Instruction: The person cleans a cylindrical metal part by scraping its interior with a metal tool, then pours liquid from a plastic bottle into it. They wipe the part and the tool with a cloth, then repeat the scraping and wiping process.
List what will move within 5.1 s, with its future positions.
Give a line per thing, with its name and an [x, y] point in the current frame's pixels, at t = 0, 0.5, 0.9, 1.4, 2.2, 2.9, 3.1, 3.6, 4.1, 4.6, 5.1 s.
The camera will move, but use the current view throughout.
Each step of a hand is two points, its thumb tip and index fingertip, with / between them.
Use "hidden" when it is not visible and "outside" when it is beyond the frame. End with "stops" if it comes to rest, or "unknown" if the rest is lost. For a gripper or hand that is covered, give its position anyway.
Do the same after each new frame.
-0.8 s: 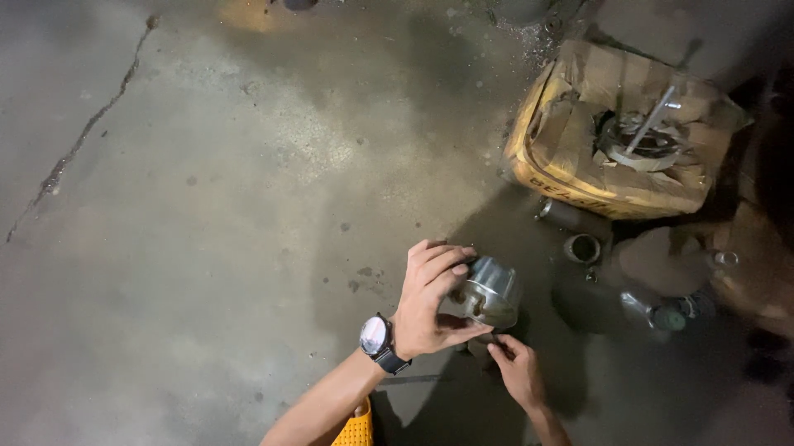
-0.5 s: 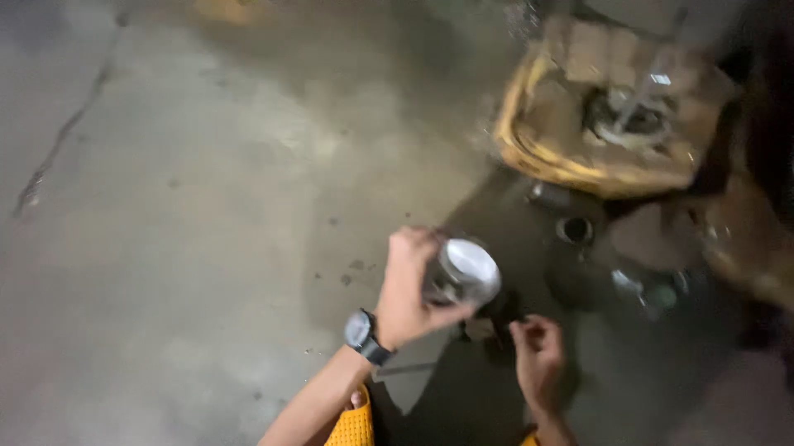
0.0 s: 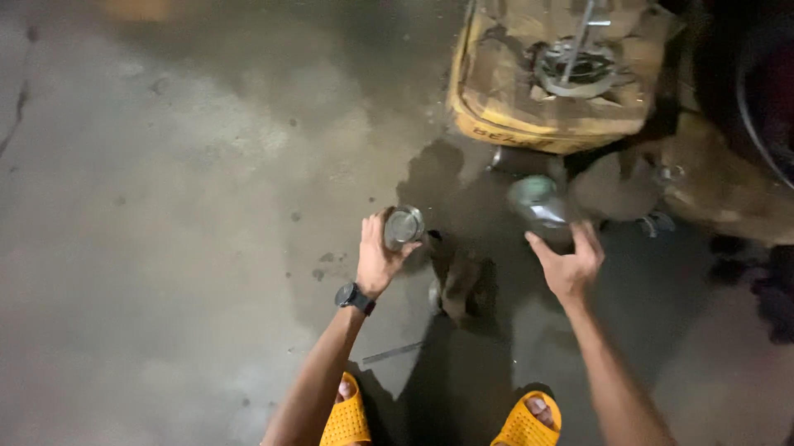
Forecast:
cylindrical metal part: [403, 227] [400, 227] [400, 228] [398, 227] [372, 222] [385, 242] stops
clear plastic bottle with green cap: [542, 208] [514, 247] [518, 247] [522, 255] [588, 241] [605, 234] stops
brown cloth rag: [460, 282] [460, 282] [460, 282] [460, 282] [460, 282] [456, 273] [475, 276] [495, 270] [503, 282] [451, 246] [458, 265]
flat metal scraping tool: [392, 353] [392, 353] [392, 353] [392, 353] [392, 353] [392, 353] [392, 353] [403, 359] [388, 275] [408, 263] [412, 245]
left hand: [415, 246]/[391, 209] [408, 247]/[391, 204] [408, 251]/[391, 207] [407, 247]/[388, 205] [382, 240]/[358, 206] [365, 265]/[355, 247] [380, 281]/[365, 280] [388, 357]/[387, 342] [400, 292]/[395, 286] [420, 254]/[419, 256] [395, 276]/[396, 272]
right hand: [532, 239]/[555, 217] [510, 251]/[487, 214] [518, 254]/[492, 218] [518, 263]/[507, 224] [567, 266]/[587, 257] [506, 291]/[513, 289] [528, 296]/[534, 303] [539, 277]/[541, 291] [523, 281]/[524, 293] [448, 245]/[442, 244] [484, 265]/[498, 262]

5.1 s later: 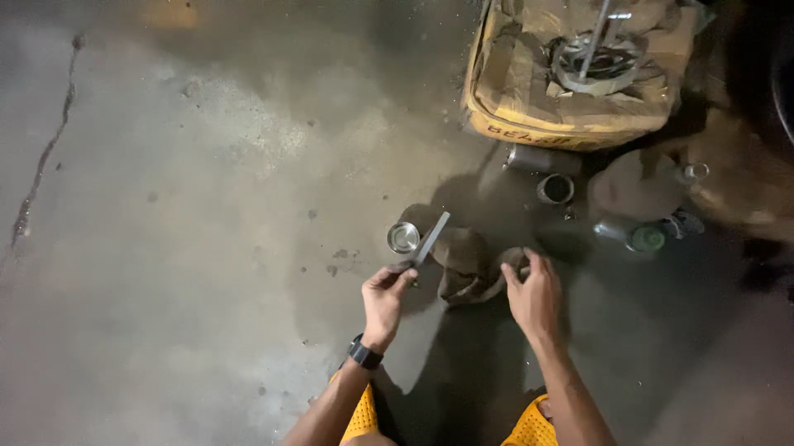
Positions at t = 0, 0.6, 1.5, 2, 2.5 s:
cylindrical metal part: [403, 238] [402, 241] [412, 232] [419, 222] [436, 235]
brown cloth rag: [473, 263] [439, 260] stops
flat metal scraping tool: [429, 242] [487, 258] [442, 229] [448, 242] [456, 232]
left hand: [413, 273]/[414, 269] [414, 263]/[384, 226] [417, 262]/[409, 207] [420, 255]/[411, 203] [450, 260]/[428, 211]
right hand: [503, 264]/[518, 261] [487, 278]/[494, 265] [474, 241]/[471, 227] [457, 250]/[460, 236] [474, 238]/[482, 237]

